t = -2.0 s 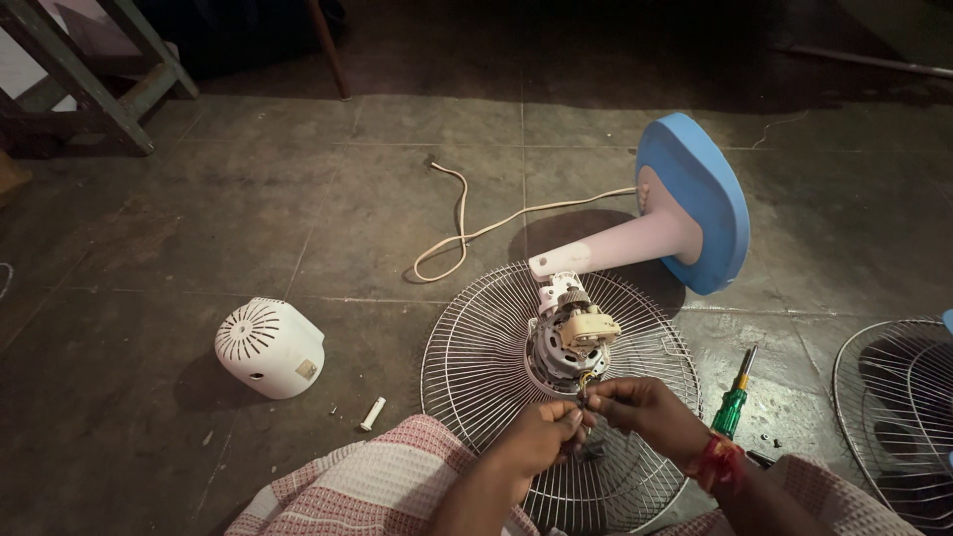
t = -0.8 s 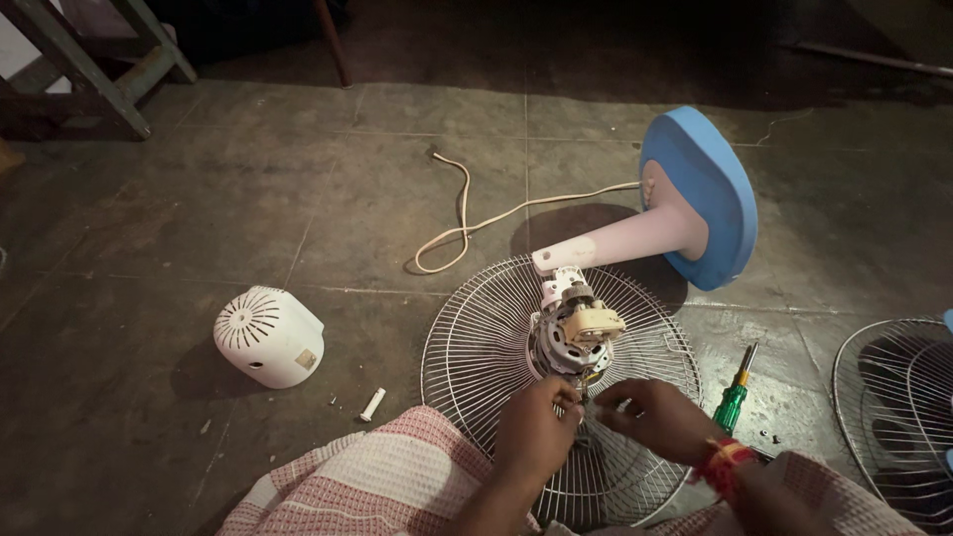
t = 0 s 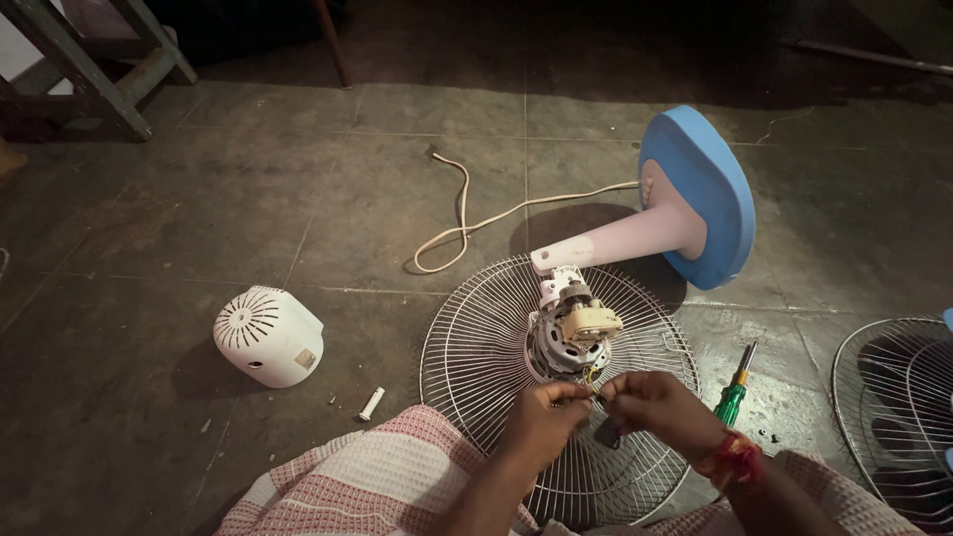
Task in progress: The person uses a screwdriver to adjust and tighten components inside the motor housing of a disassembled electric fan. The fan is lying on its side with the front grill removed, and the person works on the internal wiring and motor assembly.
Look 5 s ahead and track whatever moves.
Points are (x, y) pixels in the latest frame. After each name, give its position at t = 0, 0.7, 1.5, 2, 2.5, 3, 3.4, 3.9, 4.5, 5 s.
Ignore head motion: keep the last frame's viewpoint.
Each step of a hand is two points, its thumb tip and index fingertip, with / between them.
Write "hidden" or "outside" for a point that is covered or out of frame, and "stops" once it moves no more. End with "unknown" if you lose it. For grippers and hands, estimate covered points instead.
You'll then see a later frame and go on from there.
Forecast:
black fan capacitor with wires: (608, 433) (603, 434) (589, 436) (599, 436) (595, 432) (593, 433) (592, 434) (586, 428) (596, 435) (592, 436)
left hand: (587, 407)/(590, 401) (591, 410)/(587, 406) (583, 404)/(576, 402) (592, 412)/(587, 397) (585, 412)/(586, 402) (601, 430)/(587, 430) (579, 409)/(578, 406) (577, 406)/(575, 403) (585, 413)/(582, 400) (578, 415)/(576, 401)
right hand: (612, 405)/(602, 405) (609, 407)/(599, 402) (596, 404)/(592, 416) (598, 396)/(595, 408) (599, 402)/(595, 399) (598, 403)/(602, 401) (590, 405)/(595, 401) (598, 410)/(602, 414) stops

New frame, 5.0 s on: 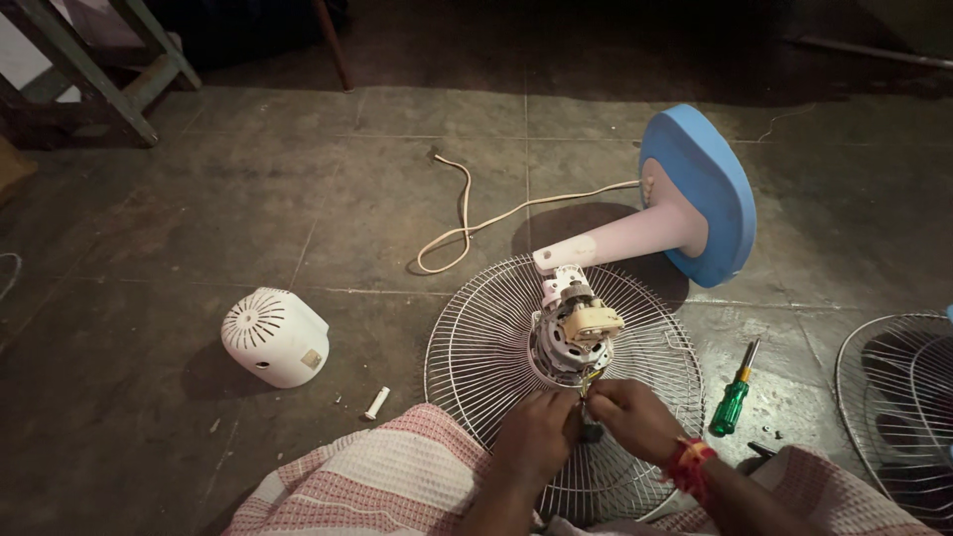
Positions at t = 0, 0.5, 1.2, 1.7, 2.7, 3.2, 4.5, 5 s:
black fan capacitor with wires: (591, 432) (586, 418) (604, 424) (598, 428) (624, 457) (617, 460) (598, 451) (584, 438)
left hand: (576, 411)/(574, 398) (565, 412)/(570, 399) (585, 399)/(579, 423) (613, 356)/(553, 304) (615, 355)/(561, 302) (553, 387)/(541, 387) (589, 421)/(579, 415) (578, 389)/(572, 391)
right hand: (596, 401)/(595, 414) (605, 397)/(613, 420) (598, 408)/(584, 418) (589, 431)/(593, 449) (619, 422)/(605, 447) (619, 422)/(578, 423) (604, 414)/(592, 400) (592, 427)/(583, 411)

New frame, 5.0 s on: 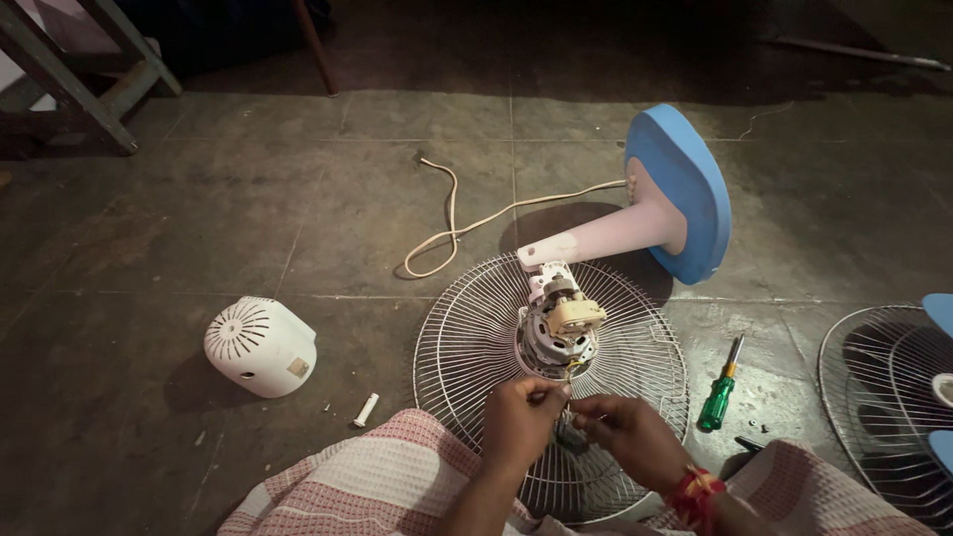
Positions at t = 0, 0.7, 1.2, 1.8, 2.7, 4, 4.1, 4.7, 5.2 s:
black fan capacitor with wires: (572, 438) (568, 432) (576, 428) (570, 438) (571, 397) (561, 404) stops
left hand: (565, 389)/(560, 392) (555, 385)/(562, 399) (583, 390)/(575, 379) (577, 393)/(574, 394) (575, 406)/(563, 401) (568, 408)/(558, 396) (560, 403)/(555, 392) (569, 403)/(562, 404) (574, 403)/(564, 398)
right hand: (580, 427)/(572, 411) (578, 416)/(572, 409) (584, 410)/(578, 407) (583, 414)/(578, 405) (586, 363)/(577, 379) (587, 381)/(582, 381) (586, 384)/(582, 382) (595, 366)/(587, 369) (595, 362)/(588, 367)

